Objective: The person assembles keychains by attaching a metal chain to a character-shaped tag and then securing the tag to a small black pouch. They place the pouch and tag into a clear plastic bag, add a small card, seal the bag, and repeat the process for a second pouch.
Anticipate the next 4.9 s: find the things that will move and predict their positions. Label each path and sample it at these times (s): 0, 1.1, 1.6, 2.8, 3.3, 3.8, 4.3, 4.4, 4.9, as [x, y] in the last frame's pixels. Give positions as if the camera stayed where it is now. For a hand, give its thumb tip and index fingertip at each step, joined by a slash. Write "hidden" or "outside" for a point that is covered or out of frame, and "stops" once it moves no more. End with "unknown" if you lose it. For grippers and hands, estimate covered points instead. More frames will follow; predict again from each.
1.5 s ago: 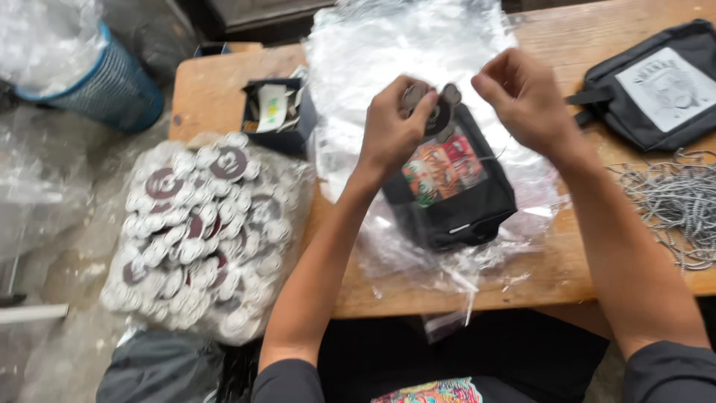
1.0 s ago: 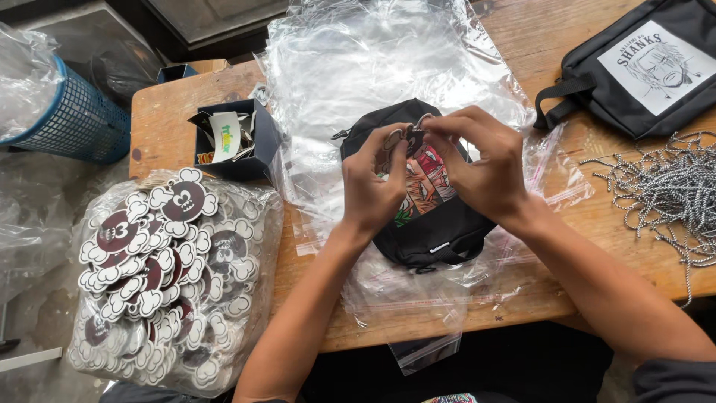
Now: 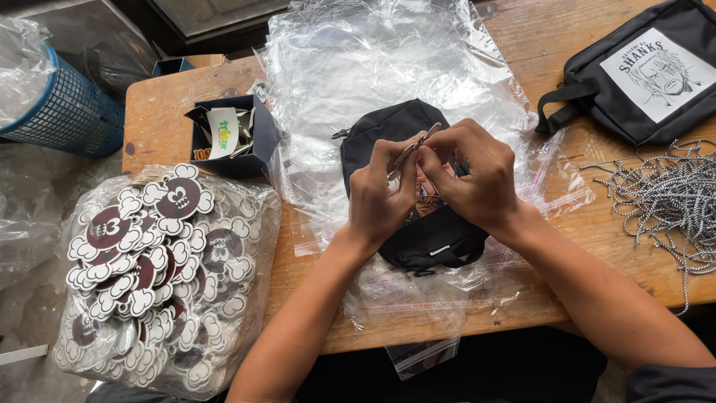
black pouch with colorful anime print: [414, 188] [414, 188] [414, 188] [418, 179] [410, 160] [405, 157] [406, 151] stops
skull and crossbones tag: [412, 149] [415, 150] [432, 155] [480, 173] [492, 147] [469, 171] [458, 152] [459, 170] [442, 168]
metal ball chain: hidden [443, 224] [447, 141] [509, 149] hidden hidden hidden [448, 161] [476, 175]
left hand: [420, 149]/[415, 148] [413, 155]/[424, 158] [418, 163]/[426, 162] [452, 221]/[455, 207] [445, 183]/[417, 194] [434, 192]/[432, 206] [423, 169]/[412, 180] [423, 162]/[417, 169] [419, 146]/[417, 158]
right hand: [423, 142]/[428, 146] [431, 142]/[424, 137] [459, 118]/[469, 123] [464, 150]/[474, 155] [477, 184]/[476, 187] [460, 184]/[461, 187] [470, 164]/[464, 159] [484, 162]/[475, 152] [469, 174]/[455, 159]

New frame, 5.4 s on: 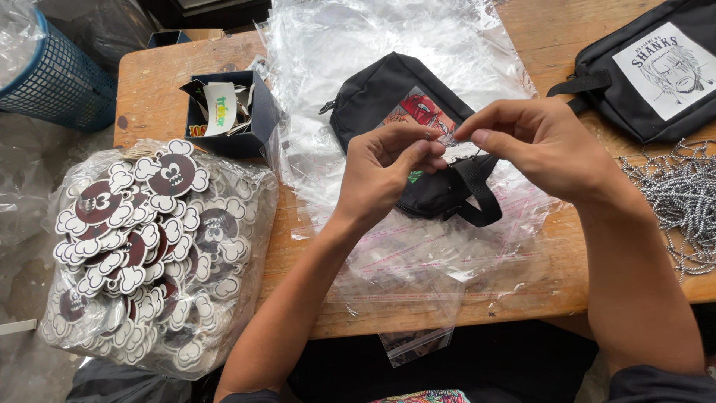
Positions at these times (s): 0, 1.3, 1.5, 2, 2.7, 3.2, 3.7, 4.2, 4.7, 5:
skull and crossbones tag: [459, 150] [454, 171] [455, 170] [452, 171] [456, 174] [445, 168] [441, 168] [448, 167] [443, 176] [454, 178]
metal ball chain: [456, 148] [446, 165] [445, 164] [445, 166] [439, 160] [433, 160] [430, 160] [430, 166] [437, 173] [448, 175]
left hand: [429, 141]/[438, 137] [428, 142]/[433, 140] [433, 144]/[427, 141] [434, 146]/[422, 144] [431, 148]/[415, 138] [426, 149]/[416, 135] [426, 144]/[424, 136] [431, 146]/[425, 159] [429, 147]/[423, 169] [437, 148]/[440, 160]
right hand: [471, 135]/[457, 134] [444, 135]/[443, 127] [442, 133]/[442, 126] [439, 144]/[437, 132] [441, 146]/[435, 143] [443, 147]/[442, 151] [456, 138]/[440, 150] [436, 148]/[435, 146] [436, 158]/[447, 162] [440, 156]/[449, 165]

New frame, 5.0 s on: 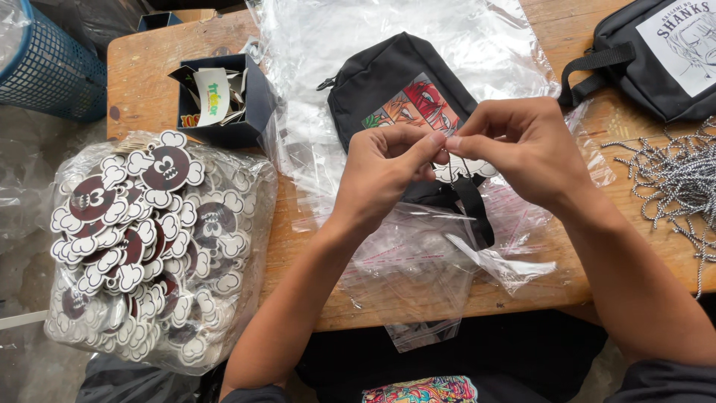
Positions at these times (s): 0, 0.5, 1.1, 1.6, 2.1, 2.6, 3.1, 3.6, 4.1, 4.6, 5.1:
skull and crossbones tag: [461, 167] [461, 165] [450, 159] [438, 162] [461, 156] [457, 156] [458, 158] [463, 167] [457, 163] [455, 164] [458, 168]
metal ball chain: [454, 163] [453, 161] [446, 153] [439, 164] [444, 160] [443, 156] [444, 159] [455, 166] [453, 158] [452, 161] [475, 206]
left hand: [443, 135]/[446, 147] [446, 149]/[445, 147] [437, 130]/[440, 138] [435, 137]/[434, 147] [441, 142]/[438, 146] [436, 133]/[431, 144] [441, 135]/[432, 150] [446, 147]/[442, 156] [441, 144]/[426, 159] [434, 152]/[424, 162] [429, 140]/[428, 157]
right hand: [445, 143]/[456, 153] [449, 130]/[449, 150] [443, 135]/[445, 131] [438, 138]/[449, 135] [452, 141]/[450, 133] [448, 124]/[456, 128] [444, 140]/[451, 137] [469, 131]/[472, 131] [461, 132]/[469, 127] [462, 131]/[470, 130] [464, 141]/[480, 137]

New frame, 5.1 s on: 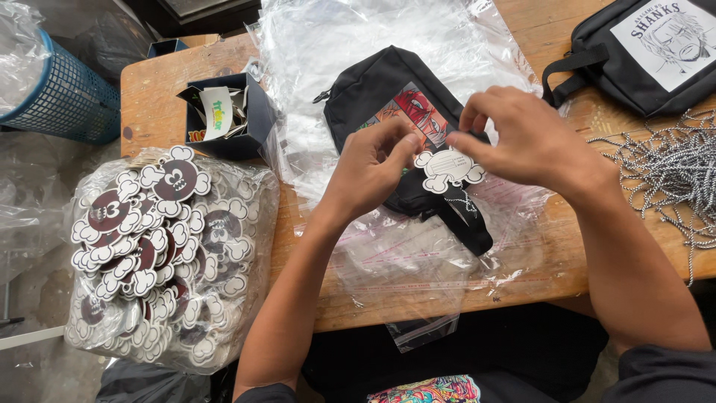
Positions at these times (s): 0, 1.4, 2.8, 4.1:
black pouch with colorful anime print: [401, 125] [408, 137] [394, 151] [470, 146]
skull and crossbones tag: [447, 168] [408, 147] [410, 160] [469, 148]
metal ball chain: [463, 201] [433, 190] [439, 188] [508, 206]
left hand: [417, 142]/[417, 158] [419, 153]/[392, 137] [245, 154]/[230, 153] [473, 168]/[455, 158]
right hand: [452, 142]/[467, 138] [447, 208]/[484, 211] [328, 138]/[363, 86] [537, 175]/[523, 143]

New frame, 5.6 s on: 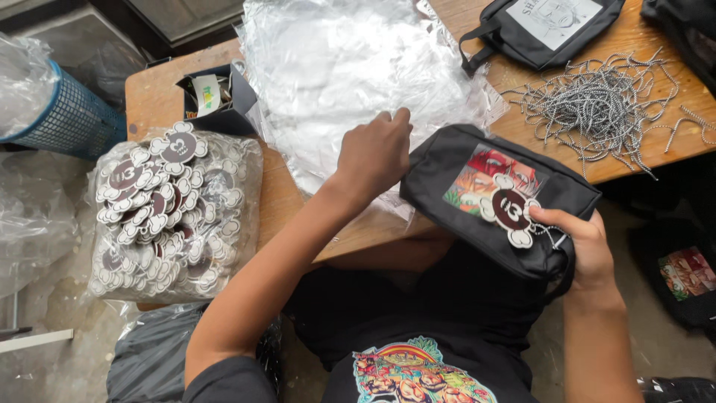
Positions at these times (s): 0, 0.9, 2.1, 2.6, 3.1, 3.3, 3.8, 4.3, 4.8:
black pouch with colorful anime print: [498, 199] [449, 152] [389, 105] [398, 76] [392, 60] [399, 79] [398, 99] stops
skull and crossbones tag: [510, 209] [435, 173] [386, 124] [396, 92] [395, 67] [396, 84] [397, 114] stops
metal ball chain: [549, 234] [464, 201] hidden hidden hidden hidden hidden [402, 142] [402, 142]
clear plastic bag: [364, 106] [363, 114] [369, 108] [373, 103] [370, 96] [378, 108] [390, 131] [391, 133] [381, 115]
left hand: [405, 133]/[398, 136] [388, 140]/[400, 115] [343, 148]/[348, 135] [318, 168]/[324, 154] [312, 183]/[319, 164] [315, 193]/[321, 177] [318, 237]/[328, 209] [333, 251]/[363, 215] [235, 140]/[239, 128]
right hand: [532, 210]/[536, 183] [441, 166]/[478, 130] [410, 131]/[427, 130] [389, 115]/[390, 116] [404, 101]/[391, 93] [414, 122]/[398, 117] [493, 190]/[494, 175] [480, 178]/[452, 168] [345, 119]/[344, 117]

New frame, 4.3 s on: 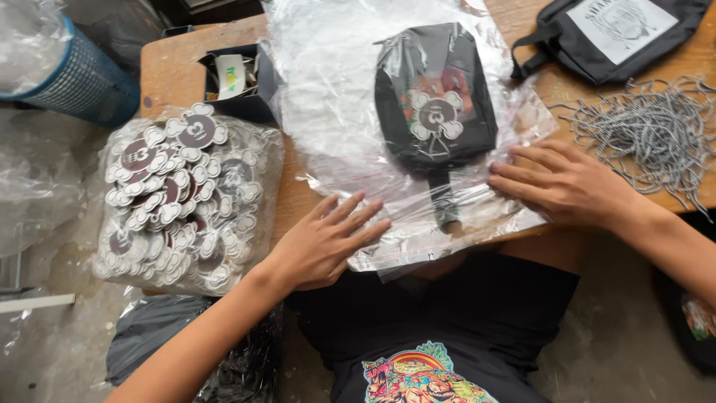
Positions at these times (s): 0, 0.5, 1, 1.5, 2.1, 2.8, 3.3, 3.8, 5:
clear plastic bag: [423, 132] [415, 112] [415, 112] [415, 112] [418, 125] [422, 111] [424, 110] [421, 128] [420, 110]
small white card with green and yellow logo: [230, 76] [230, 76] [230, 69] [260, 71] [508, 216] [446, 132] [443, 93] [440, 88] [440, 88]
left hand: [351, 256]/[389, 223] [260, 129]/[266, 116] [237, 78]/[215, 78] [253, 78]/[246, 82] [425, 248]/[430, 196] [453, 174]/[463, 171] [447, 192]/[459, 178] [367, 246]/[378, 220] [342, 146]/[366, 166]
right hand: [519, 196]/[490, 181] [381, 118]/[381, 114] [235, 74]/[243, 49] [286, 77]/[295, 37] [536, 232]/[527, 223] [431, 209]/[433, 190] [436, 155]/[459, 110] [536, 225]/[534, 214] [531, 123]/[513, 145]

